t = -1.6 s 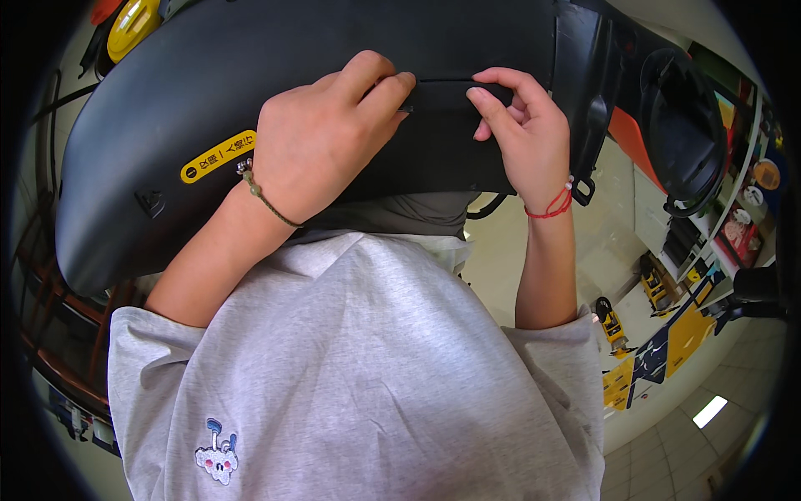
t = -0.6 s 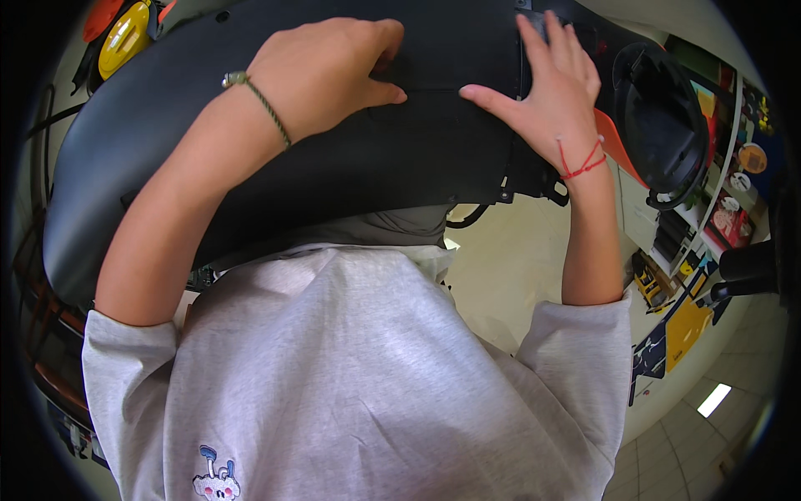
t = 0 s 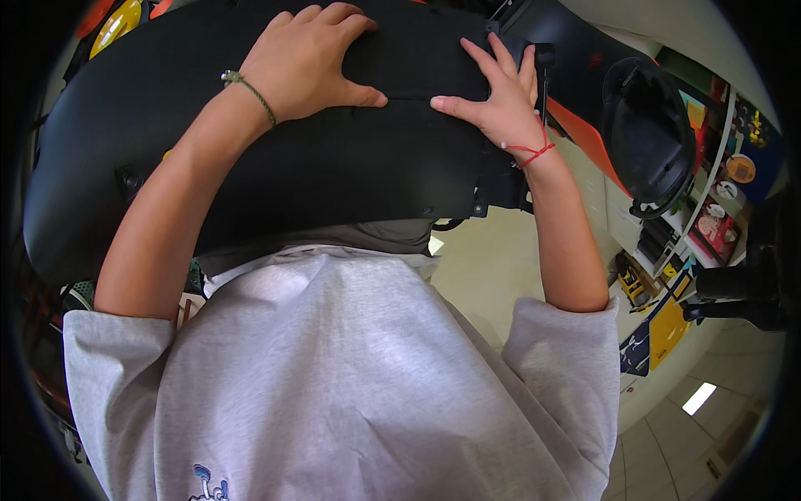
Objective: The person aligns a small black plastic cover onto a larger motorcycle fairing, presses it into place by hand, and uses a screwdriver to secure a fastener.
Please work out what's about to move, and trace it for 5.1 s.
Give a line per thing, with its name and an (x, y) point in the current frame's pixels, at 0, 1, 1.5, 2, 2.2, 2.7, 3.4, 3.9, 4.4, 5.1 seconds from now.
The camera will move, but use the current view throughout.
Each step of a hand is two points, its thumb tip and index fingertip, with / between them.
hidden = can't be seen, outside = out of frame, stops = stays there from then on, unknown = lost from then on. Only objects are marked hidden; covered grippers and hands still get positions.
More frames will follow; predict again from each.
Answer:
large black plastic fairing: (319, 132) (317, 106) (312, 119) (294, 154) (288, 153) (282, 148) (301, 149) (293, 150) (263, 123) (105, 336)
small black oblong plastic cover: (407, 114) (403, 104) (376, 141) (376, 141) (376, 141) (376, 141) (389, 142) hidden hidden (292, 127)
left hand: (370, 90)/(375, 23) outside outside outside outside outside outside outside (103, 85)/(113, 80) (89, 247)/(101, 240)
right hand: (434, 109)/(465, 47) (428, 104)/(463, 48) (400, 53)/(411, 30) (349, 66)/(347, 40) (337, 55)/(347, 19) (337, 55)/(350, 27) (384, 157)/(378, 140) (492, 148)/(495, 138) (400, 49)/(397, 46) (327, 118)/(333, 115)

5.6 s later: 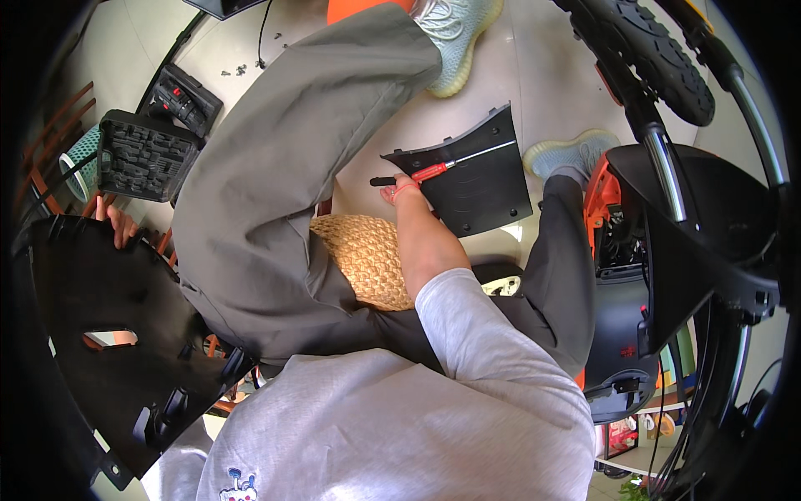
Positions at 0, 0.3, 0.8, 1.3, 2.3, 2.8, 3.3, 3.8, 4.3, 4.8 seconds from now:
large black plastic fairing: (125, 332) (121, 298) (269, 245) (403, 280) (419, 305) stops
small black oblong plastic cover: (384, 182) (374, 173) (507, 405) (529, 489) (452, 436) (457, 430) (457, 437) (457, 438) (461, 428) (464, 420)
small thin metal screwdriver bit: hidden hidden (115, 140) (508, 206) hidden hidden hidden hidden hidden hidden
left hand: (117, 237)/(132, 248) (116, 204)/(130, 221) (126, 132)/(158, 122) (523, 253)/(444, 185) (577, 323)/(560, 285) (577, 318)/(565, 284) (579, 319)/(565, 283) (576, 318)/(566, 288) (572, 308)/(572, 282) (571, 309)/(568, 283)
right hand: (395, 171)/(394, 177) (383, 170)/(380, 171) (515, 381)/(532, 364) (538, 476)/(557, 467) (459, 411)/(461, 414) (463, 401)/(463, 409) (463, 413)/(475, 413) (462, 415)/(476, 411) (459, 404)/(482, 402) (459, 397)/(485, 395)

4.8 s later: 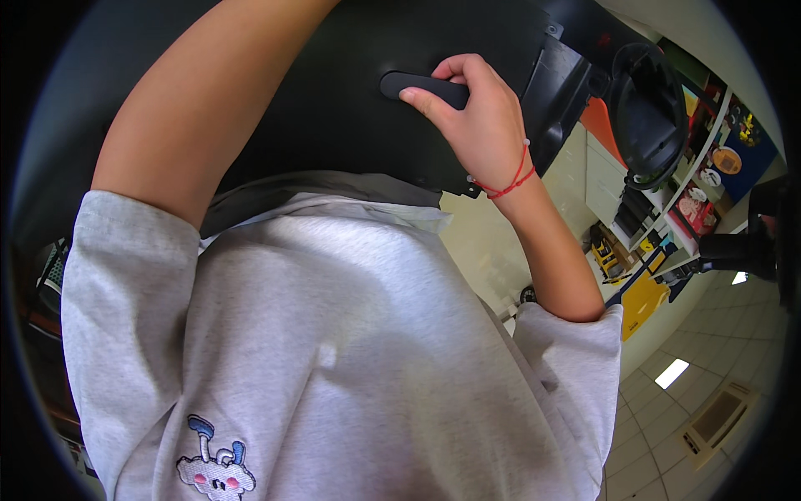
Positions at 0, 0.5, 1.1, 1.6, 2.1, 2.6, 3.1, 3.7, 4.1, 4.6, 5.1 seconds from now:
large black plastic fairing: (313, 85) (307, 85) (308, 88) (311, 85) (312, 86) (308, 87) (308, 87) (296, 82) (279, 81) (285, 82) (288, 80)
small black oblong plastic cover: (425, 89) (423, 90) (423, 95) (420, 89) (421, 93) (415, 88) (419, 92) (398, 78) (393, 76) (416, 90) (410, 90)
right hand: (410, 98)/(444, 78) (405, 104)/(439, 95) (412, 102)/(439, 98) (401, 93)/(433, 120) (400, 96)/(434, 124) (401, 93)/(430, 108) (398, 107)/(436, 94) (379, 97)/(425, 88) (383, 84)/(417, 87) (406, 98)/(450, 94) (403, 96)/(427, 95)

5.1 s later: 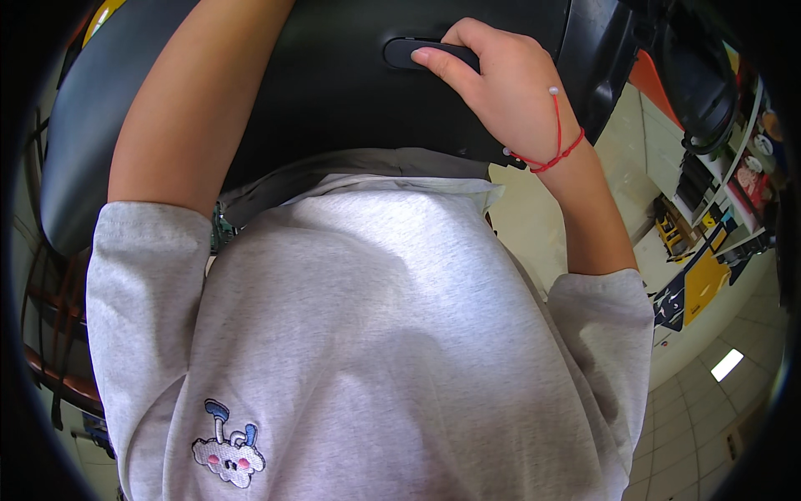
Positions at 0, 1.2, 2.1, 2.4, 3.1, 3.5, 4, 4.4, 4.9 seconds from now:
right hand: (422, 58)/(451, 56) (403, 46)/(444, 88) (393, 48)/(445, 73) (392, 47)/(466, 65) (515, 65)/(600, 48) (488, 83)/(631, 70) (480, 68)/(602, 48) unknown

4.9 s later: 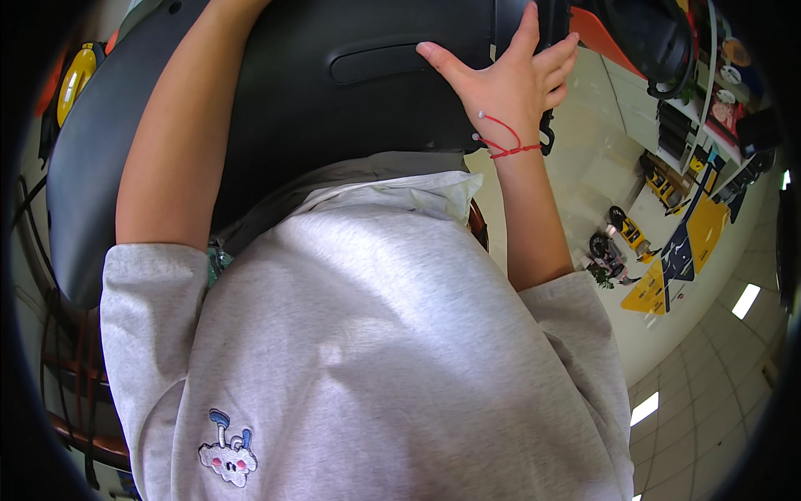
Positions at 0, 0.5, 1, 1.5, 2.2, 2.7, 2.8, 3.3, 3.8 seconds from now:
large black plastic fairing: (282, 88) (294, 83) (303, 81) (315, 81) (282, 91) (259, 85) (263, 83) (263, 80) (187, 80)
small black oblong plastic cover: (384, 61) (387, 53) (392, 55) (395, 57) (383, 57) (353, 50) (348, 54) (336, 45) (285, 15)
small thin metal screwdriver bit: hidden hidden hidden hidden hidden hidden hidden (197, 288) (213, 283)
left hand: outside outside outside outside outside outside outside (214, 256)/(245, 246) (227, 257)/(227, 233)

